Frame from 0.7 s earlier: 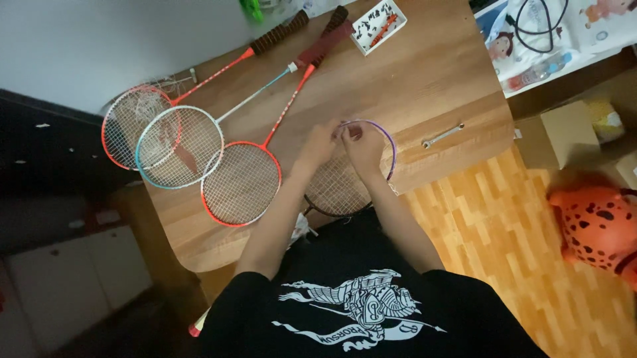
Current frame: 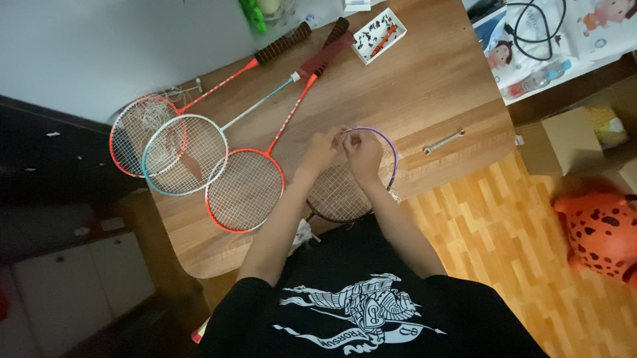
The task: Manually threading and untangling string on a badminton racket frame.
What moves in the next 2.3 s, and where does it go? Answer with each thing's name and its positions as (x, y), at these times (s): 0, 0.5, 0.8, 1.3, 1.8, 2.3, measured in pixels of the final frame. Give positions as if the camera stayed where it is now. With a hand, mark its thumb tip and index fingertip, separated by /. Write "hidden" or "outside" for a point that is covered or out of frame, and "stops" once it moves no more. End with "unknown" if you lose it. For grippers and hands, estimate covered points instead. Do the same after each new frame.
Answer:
thin white racket string: (343, 134) (344, 134) (347, 131) (341, 126) (306, 241) (308, 305)
left hand: (335, 145)/(345, 130) (338, 142)/(343, 129) (347, 127)/(349, 125) (332, 112)/(339, 119) (274, 199)/(279, 208) (246, 252)/(255, 253)
right hand: (348, 138)/(348, 141) (348, 136)/(349, 139) (350, 135)/(350, 139) (341, 134)/(351, 127) (352, 145)/(351, 141) (368, 195)/(364, 193)

